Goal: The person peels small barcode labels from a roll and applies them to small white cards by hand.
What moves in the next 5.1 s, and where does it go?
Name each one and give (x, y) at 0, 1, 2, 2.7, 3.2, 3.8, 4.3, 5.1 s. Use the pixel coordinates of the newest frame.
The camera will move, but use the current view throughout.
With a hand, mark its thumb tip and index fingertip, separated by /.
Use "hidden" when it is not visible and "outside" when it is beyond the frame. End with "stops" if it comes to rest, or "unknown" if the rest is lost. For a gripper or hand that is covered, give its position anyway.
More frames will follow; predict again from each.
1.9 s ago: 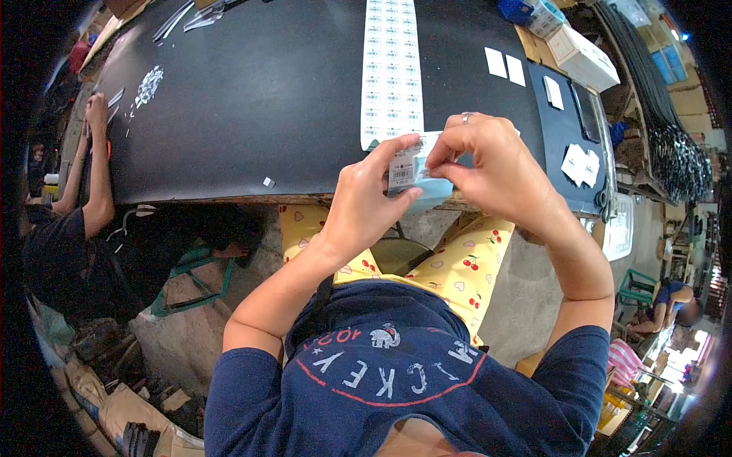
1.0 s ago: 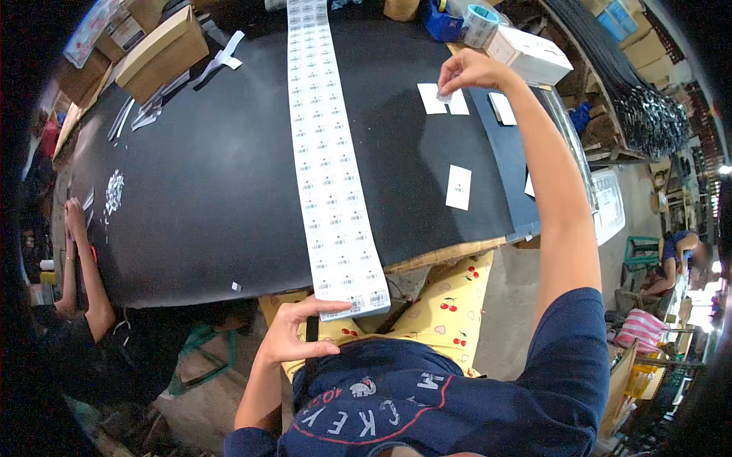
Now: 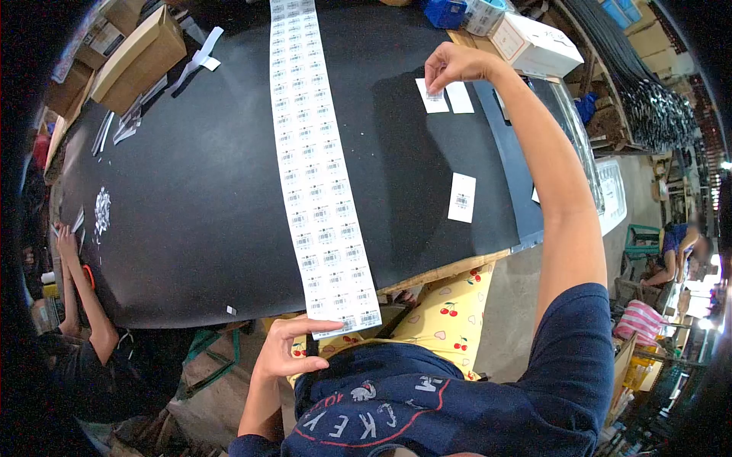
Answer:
long barcode label strip: (312, 163) (315, 173) (317, 177) (319, 177) (320, 181) (320, 183) (315, 168) (301, 161)
small barcode label: (436, 96) (464, 147) (463, 192) stops
small white card: (432, 96) (462, 148) (461, 193) (464, 197) (464, 194) (462, 195) stops
small barcode label: hidden hidden hidden hidden hidden hidden (324, 325) (335, 297)
left hand: (329, 365)/(335, 326) (327, 364)/(335, 325) (329, 361)/(335, 321) (330, 361)/(336, 323) (331, 361)/(336, 322) (335, 362)/(333, 311) (338, 335)/(314, 283) (340, 308)/(335, 283)
right hand: (433, 94)/(432, 90) (462, 145)/(464, 139) (464, 194)/(466, 188) (473, 203)/(480, 159) (468, 237)/(452, 187) (466, 228)/(446, 197) (468, 219)/(452, 188) (429, 256)/(431, 210)

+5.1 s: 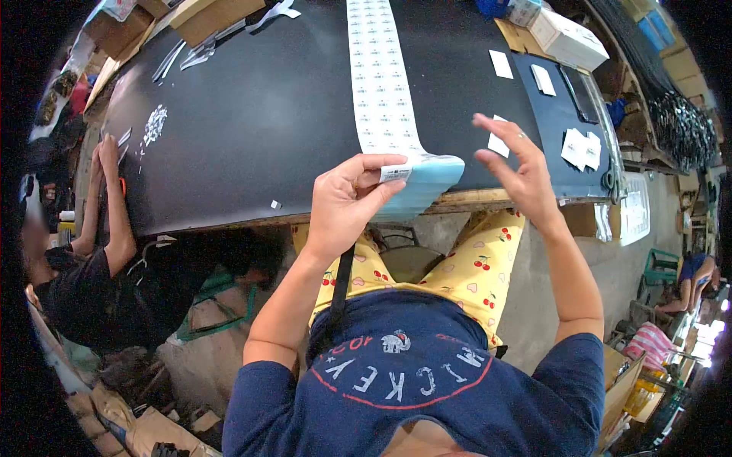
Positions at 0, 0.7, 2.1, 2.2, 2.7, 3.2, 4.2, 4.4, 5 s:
long barcode label strip: (380, 74) (382, 79) (380, 80) (380, 82) (385, 88) stops
small barcode label: (396, 174) (411, 180) (439, 176) (476, 131) (497, 56) (479, 50) (482, 84) (483, 85) (488, 86)
small white card: (501, 64) (501, 64) (501, 64) (501, 64) (503, 71) (479, 84) stops
left hand: (398, 185)/(399, 160) (413, 189)/(414, 167) (396, 213)/(397, 161) (399, 235)/(405, 184) (362, 226)/(360, 183) (307, 166)/(308, 153) (310, 169)/(306, 154) (310, 169)/(307, 152) (305, 170)/(301, 153)
right hand: (479, 154)/(483, 115) (429, 185)/(418, 172) (473, 187)/(461, 176) (498, 136)/(497, 124) (502, 55)/(500, 53) (491, 49)/(487, 47) (484, 79)/(482, 76) (486, 80)/(483, 77) (491, 83)/(489, 80)

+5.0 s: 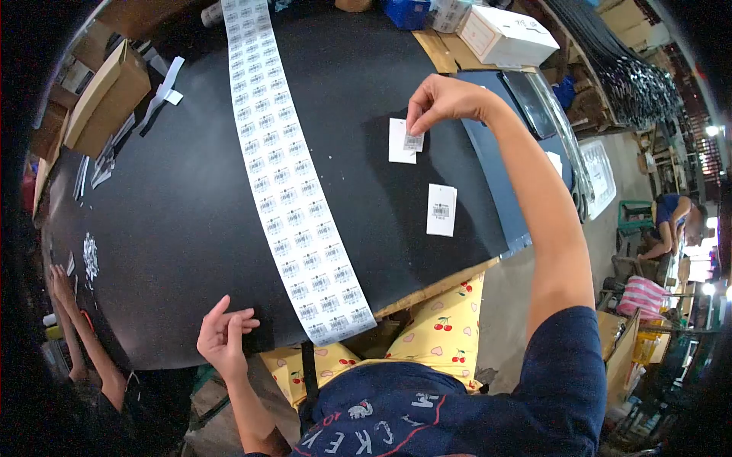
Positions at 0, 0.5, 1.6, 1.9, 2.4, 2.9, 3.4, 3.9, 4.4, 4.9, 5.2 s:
small barcode label: (413, 141) (409, 140) (404, 138) (403, 139) (434, 171) (441, 202) stops
small white card: (401, 141) (401, 141) (401, 141) (402, 141) (434, 176) (442, 207) (447, 210) (444, 207) stops
left hand: (234, 313)/(223, 294) (237, 314)/(225, 296) (239, 314)/(225, 295) (241, 314)/(225, 294) (239, 315)/(222, 292) (413, 319)/(433, 287) (429, 268)/(441, 238) unknown
right hand: (416, 136)/(413, 130) (411, 133)/(408, 127) (404, 133)/(403, 128) (402, 136)/(402, 129) (435, 171)/(435, 163) (447, 202)/(444, 196) (449, 199)/(448, 169) (441, 241)/(437, 195) (431, 251)/(444, 200) (427, 242)/(458, 192) (427, 237)/(457, 192)

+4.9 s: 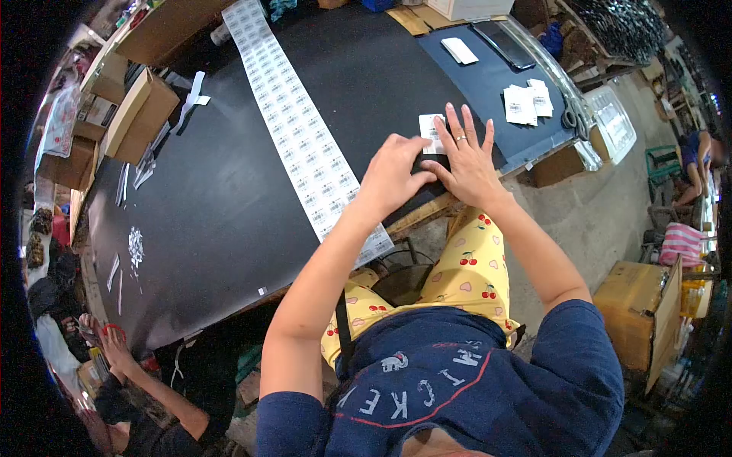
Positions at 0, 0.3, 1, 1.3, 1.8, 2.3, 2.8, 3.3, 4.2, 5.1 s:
small barcode label: (432, 133) (433, 133) (435, 138) (433, 139) (521, 105) hidden hidden hidden hidden hidden
small white card: (432, 134) (433, 134) (435, 138) (433, 141) (521, 105) hidden hidden hidden hidden hidden
small stack of labeled cards: (432, 135) (432, 135) (435, 139) (433, 141) (523, 106) stops
stack of blank white cards: (459, 50) (459, 50) (459, 50) (459, 50) (459, 50) (451, 49) (372, 54) (269, 136) (287, 132) (272, 134)
small white card: hidden hidden hidden hidden hidden hidden hidden hidden (333, 78) (325, 92)
left hand: (428, 181)/(428, 143) (432, 184)/(433, 126) (433, 184)/(425, 123) (418, 182)/(411, 113) (243, 227)/(218, 206) (242, 231)/(216, 215) (236, 181)/(234, 164) (269, 121)/(288, 109) (296, 127)/(308, 115) (293, 129)/(286, 123)
right hand: (426, 164)/(443, 118) (425, 162)/(443, 119) (435, 144)/(443, 120) (435, 143)/(444, 120) (522, 82)/(527, 76) (445, 55)/(463, 44) (362, 63)/(373, 39) (291, 136)/(294, 84) (337, 74)/(338, 63) (328, 83)/(333, 62)

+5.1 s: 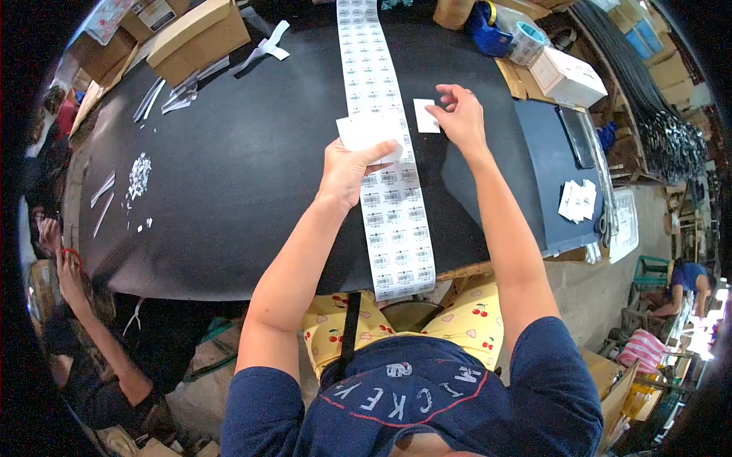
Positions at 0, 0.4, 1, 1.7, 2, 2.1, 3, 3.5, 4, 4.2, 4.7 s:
stack of blank white cards: (369, 137) (368, 135) (376, 133) (382, 137) (387, 132) (392, 133) (400, 136) (401, 136) (406, 140) (409, 143) (405, 146)
small white card: hidden hidden hidden (433, 112) (473, 113) stops
left hand: (393, 142)/(383, 130) (387, 133)/(386, 126) (389, 140)/(384, 128) (394, 142)/(388, 130) (387, 134)/(387, 127) (392, 140)/(394, 131) (400, 138)/(406, 130) (401, 145)/(399, 134) (397, 136)/(411, 132) (404, 142)/(411, 137) (411, 155)/(402, 144)
right hand: (430, 107)/(443, 89) (442, 102)/(446, 92) (447, 106)/(455, 96) (438, 110)/(441, 107) (473, 103)/(476, 100) (472, 107)/(478, 103) (499, 98)/(498, 94) (492, 98)/(501, 89) (503, 104)/(499, 97) (510, 106)/(512, 101) (504, 98)/(514, 93)

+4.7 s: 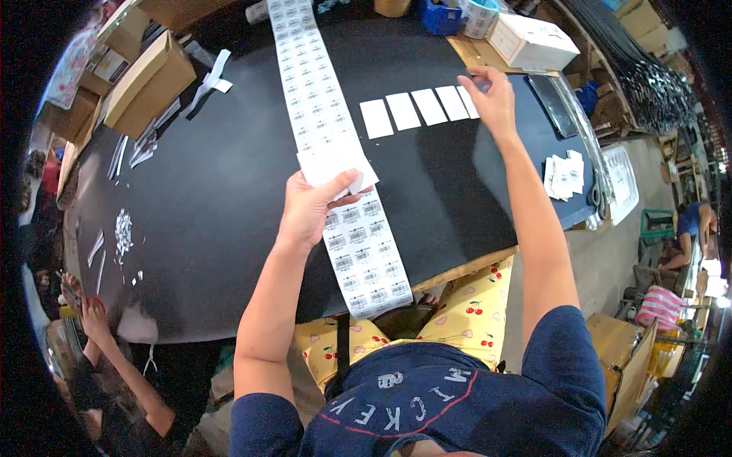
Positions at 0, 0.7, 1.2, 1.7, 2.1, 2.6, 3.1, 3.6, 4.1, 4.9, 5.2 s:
stack of blank white cards: (336, 170) (318, 165) (343, 179) (343, 177) (362, 174) (385, 161) (401, 160) (401, 153) (423, 159) (438, 159) (433, 184)
small white card: hidden hidden hidden (418, 152) (414, 158) (431, 157) stops
left hand: (354, 171)/(347, 159) (329, 157)/(341, 149) (365, 183)/(359, 169) (356, 171)/(366, 163) (382, 175)/(378, 163) (398, 159)/(406, 151) (425, 164)/(419, 152) (418, 153)/(415, 142) (442, 166)/(432, 151) (455, 162)/(453, 155) (454, 190)/(442, 176)
right hand: (460, 79)/(471, 72) (392, 146)/(394, 137) (366, 150)/(369, 138) (415, 143)/(416, 128) (413, 141)/(415, 124) (438, 137)/(439, 121) (428, 134)/(431, 117) (462, 132)/(462, 119) (461, 125)/(466, 110) (478, 128)/(477, 118) (477, 124)/(483, 117)

